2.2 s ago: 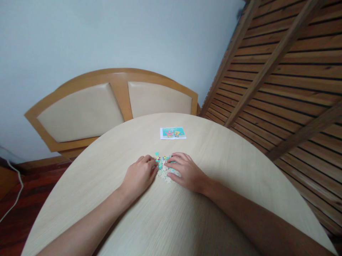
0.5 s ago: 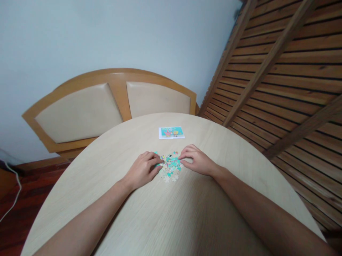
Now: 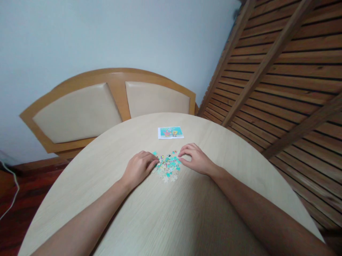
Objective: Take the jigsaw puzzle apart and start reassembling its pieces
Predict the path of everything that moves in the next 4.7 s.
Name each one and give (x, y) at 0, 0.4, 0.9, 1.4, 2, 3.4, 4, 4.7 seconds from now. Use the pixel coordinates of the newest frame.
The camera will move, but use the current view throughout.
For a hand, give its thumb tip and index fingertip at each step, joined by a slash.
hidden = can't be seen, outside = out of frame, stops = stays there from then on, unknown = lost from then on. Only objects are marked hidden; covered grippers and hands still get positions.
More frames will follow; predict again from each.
left hand: (158, 161)/(158, 162) (154, 157)/(154, 159) (155, 161)/(154, 160) (155, 161)/(158, 159) (142, 155)/(145, 154) (154, 157)/(156, 158) (150, 158)/(153, 159) (163, 167)/(169, 158)
right hand: (180, 159)/(179, 158) (177, 164)/(179, 160) (181, 164)/(179, 160) (180, 164)/(179, 160) (182, 156)/(180, 155) (181, 157)/(183, 157) (183, 156)/(184, 157) (176, 168)/(169, 166)

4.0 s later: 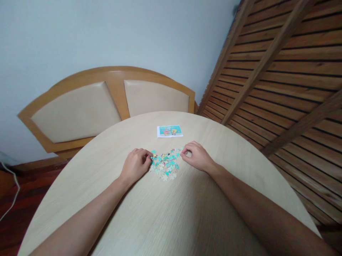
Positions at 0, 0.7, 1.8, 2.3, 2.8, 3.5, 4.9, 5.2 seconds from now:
left hand: (149, 157)/(152, 158) (162, 165)/(168, 156) (162, 167)/(167, 158) (162, 166)/(166, 158) (162, 166)/(165, 158) (161, 164)/(163, 158) (161, 164)/(165, 158) (156, 159)/(161, 154)
right hand: (183, 154)/(183, 156) (175, 166)/(168, 164) (173, 168)/(166, 161) (172, 166)/(167, 157) (172, 168)/(169, 165) (172, 168)/(169, 166) (173, 163)/(168, 159) (178, 162)/(174, 164)

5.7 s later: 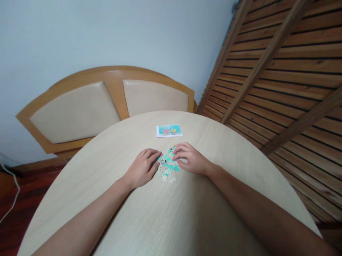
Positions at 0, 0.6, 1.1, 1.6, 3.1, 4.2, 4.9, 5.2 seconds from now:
left hand: (160, 162)/(164, 154) (161, 166)/(164, 165) (161, 164)/(162, 164) (157, 160)/(157, 161) (163, 169)/(167, 162) (164, 168)/(165, 169) (156, 160)/(160, 156) (155, 156)/(156, 156)
right hand: (177, 160)/(173, 161) (177, 163)/(175, 163) (180, 163)/(180, 165) (177, 165)/(177, 165) (172, 170)/(168, 163) (173, 173)/(174, 169) stops

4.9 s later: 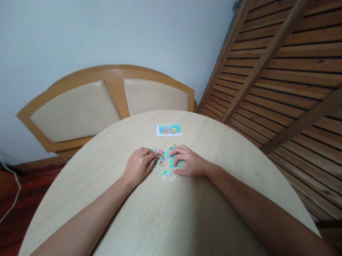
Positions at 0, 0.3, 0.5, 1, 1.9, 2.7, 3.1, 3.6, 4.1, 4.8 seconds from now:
left hand: (156, 159)/(160, 155) (155, 155)/(156, 155) (156, 156)/(157, 156) (155, 156)/(156, 156) (163, 164)/(165, 161) (156, 158)/(158, 156) (156, 157)/(157, 156) (154, 157)/(156, 157) (157, 158)/(158, 154) (155, 172)/(156, 171)
right hand: (174, 173)/(176, 168) (174, 172)/(175, 169) (175, 170)/(175, 168) (177, 156)/(178, 157) (179, 154)/(176, 155) (177, 154)/(175, 154) (173, 162)/(169, 160) (171, 169)/(167, 163) (170, 170)/(166, 169) (171, 162)/(173, 163)

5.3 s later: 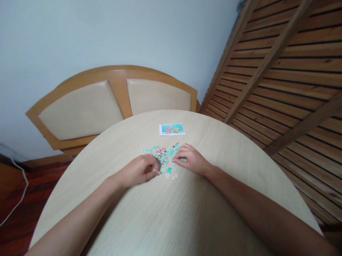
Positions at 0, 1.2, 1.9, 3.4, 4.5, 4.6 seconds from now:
left hand: (159, 172)/(157, 173) (147, 163)/(148, 165) (156, 165)/(155, 168) (164, 176)/(165, 177) (159, 164)/(160, 150) (160, 168)/(162, 152)
right hand: (172, 161)/(173, 162) (172, 163)/(170, 163) (176, 159)/(174, 158) (174, 167)/(174, 169) (176, 157)/(173, 147) (175, 158)/(174, 146)

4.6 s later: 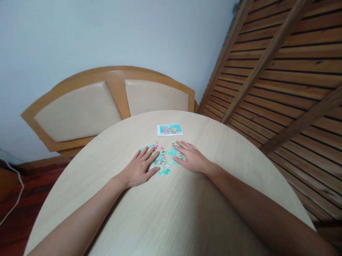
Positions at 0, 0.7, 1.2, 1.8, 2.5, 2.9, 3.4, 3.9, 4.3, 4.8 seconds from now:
left hand: (159, 168)/(160, 152) (162, 170)/(161, 152) (157, 160)/(157, 147) (162, 168)/(159, 149) (163, 181)/(163, 152) (166, 167)/(158, 145) (161, 162)/(156, 147) (155, 157)/(153, 149) (155, 157)/(156, 151) (157, 158)/(159, 156)
right hand: (174, 159)/(173, 146) (171, 179)/(162, 158) (164, 196)/(157, 167) (164, 179)/(165, 153) (168, 168)/(175, 143) (170, 167)/(172, 146) (179, 165)/(177, 144) (180, 156)/(177, 146) stops

